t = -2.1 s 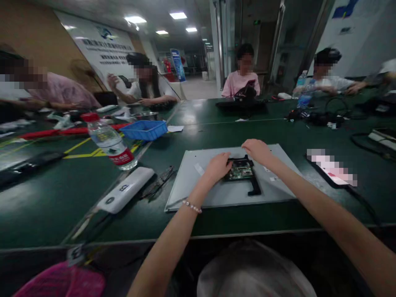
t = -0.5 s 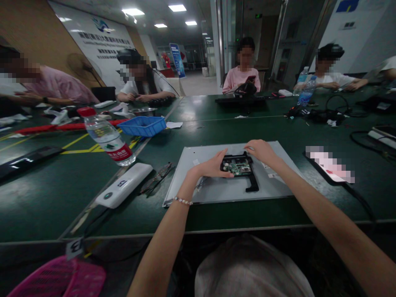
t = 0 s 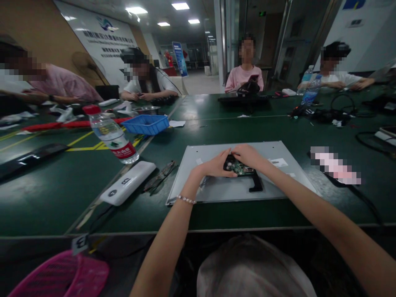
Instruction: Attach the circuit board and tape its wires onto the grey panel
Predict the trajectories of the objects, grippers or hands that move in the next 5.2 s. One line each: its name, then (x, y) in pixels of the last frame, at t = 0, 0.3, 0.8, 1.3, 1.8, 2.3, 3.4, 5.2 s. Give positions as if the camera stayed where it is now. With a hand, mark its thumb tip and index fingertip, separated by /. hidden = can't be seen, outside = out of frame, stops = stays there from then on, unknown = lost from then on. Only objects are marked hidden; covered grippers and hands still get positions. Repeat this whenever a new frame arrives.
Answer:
short white tape strip: (274, 163) (274, 163) (274, 163) (274, 163) (268, 163) (261, 160) (257, 167) (256, 167)
right hand: (233, 154)/(233, 157) (233, 155)/(232, 157) (239, 147)/(237, 149) (270, 155)/(266, 151) (271, 163)/(264, 159) (264, 160)/(260, 160) (257, 169)/(254, 166) unknown

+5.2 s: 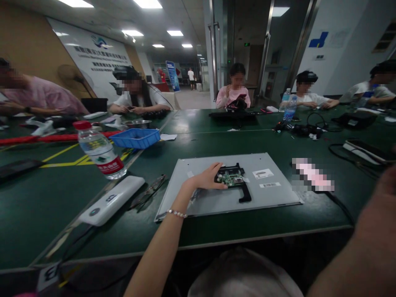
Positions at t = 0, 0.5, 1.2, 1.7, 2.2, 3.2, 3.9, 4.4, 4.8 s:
long white tape strip: (190, 174) (190, 174) (190, 174) (196, 179) (201, 179) hidden hidden hidden (205, 181)
short white tape strip: (246, 179) (246, 179) (246, 179) (246, 179) (246, 179) (246, 179) (250, 180) (257, 176) (262, 173)
left hand: (226, 189)/(223, 163) (227, 188)/(224, 163) (228, 186)/(224, 162) (196, 172)/(197, 167) (197, 172)/(197, 173) (206, 182)/(204, 182) (211, 191)/(208, 189) (215, 192)/(211, 186) (204, 187)/(206, 189)

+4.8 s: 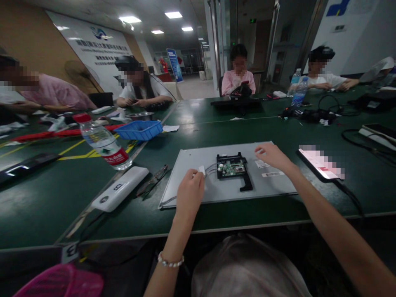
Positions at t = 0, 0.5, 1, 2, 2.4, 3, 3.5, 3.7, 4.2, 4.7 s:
small white tape strip: (224, 154) (224, 154) (246, 147) (253, 151) (249, 151) (248, 150) (224, 153) (224, 153) (221, 153) (221, 152)
left hand: (202, 177)/(204, 179) (191, 174)/(194, 173) (191, 176)/(194, 173) (215, 163)/(215, 154) (225, 160)/(223, 151) (226, 167)/(225, 156) (226, 168)/(225, 157) (226, 168)/(225, 157) (226, 168)/(222, 149) (226, 168)/(224, 151)
right hand: (258, 155)/(255, 154) (225, 156)/(224, 156) (247, 148)/(244, 150) (252, 154)/(250, 152) (249, 153)/(250, 153) (249, 150)/(248, 151) (228, 154)/(229, 157) (227, 155)/(226, 157) (226, 156)/(224, 158) (226, 154)/(223, 155)

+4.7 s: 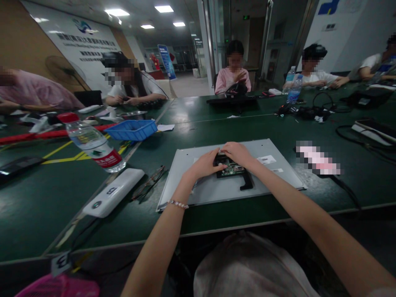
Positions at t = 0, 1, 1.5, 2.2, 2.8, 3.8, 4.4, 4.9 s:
long white tape strip: hidden (195, 165) (195, 165) (195, 165) (195, 165) (196, 165) (202, 166) (201, 172)
short white tape strip: (262, 159) (262, 159) (258, 161) (250, 166) stops
left hand: (226, 167)/(223, 150) (236, 170)/(234, 153) (241, 176)/(246, 163) (244, 176)/(251, 163) (244, 175)/(249, 169) (195, 163)/(200, 159) (195, 159)/(195, 157) (194, 168)/(195, 162)
right hand: (225, 153)/(221, 154) (258, 152)/(253, 148) (262, 161)/(261, 160) (251, 165)/(250, 164) (251, 168)/(248, 166) (249, 162)/(247, 163) (250, 159)/(247, 160) (209, 203)/(202, 187)

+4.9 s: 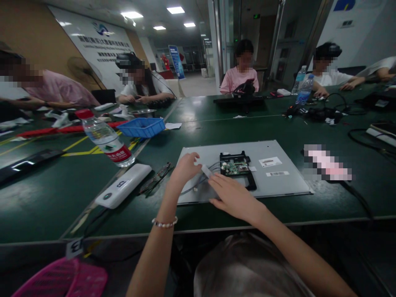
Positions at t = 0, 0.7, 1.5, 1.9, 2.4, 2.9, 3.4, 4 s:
long white tape strip: (205, 170) (210, 173) (209, 177) (209, 175) (206, 168) (203, 154) (204, 161) hidden
short white tape strip: (252, 168) (252, 168) (252, 168) (252, 168) (252, 168) (252, 166) (261, 160) hidden
left hand: (198, 165)/(200, 160) (210, 177)/(210, 170) (211, 179)/(210, 171) (209, 176)/(206, 166) (216, 183)/(219, 181) (201, 163)/(205, 165) (205, 170)/(206, 169) (223, 151)/(224, 150)
right hand: (212, 201)/(206, 185) (214, 206)/(210, 186) (219, 204)/(212, 189) (221, 200)/(215, 192) (256, 171)/(249, 164) (255, 169)/(250, 164) (263, 161)/(261, 159) (230, 153)/(226, 152)

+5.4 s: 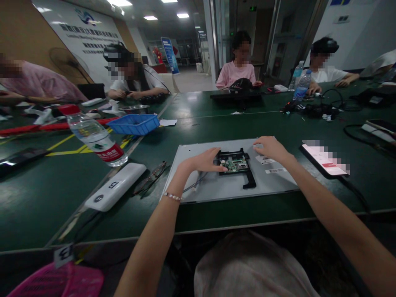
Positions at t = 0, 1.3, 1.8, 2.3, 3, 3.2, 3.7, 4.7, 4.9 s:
short white tape strip: (260, 158) (260, 158) (260, 158) (260, 158) (261, 159) (256, 160) (255, 163) stops
small white tape strip: (256, 146) (224, 151) stops
right hand: (257, 148)/(254, 146) (228, 151)/(225, 154) (229, 152)/(225, 150) (261, 153)/(257, 151) (264, 156)/(262, 156) (259, 159)/(256, 157) (257, 165)/(252, 163) (254, 165)/(251, 165) (253, 161)/(251, 163)

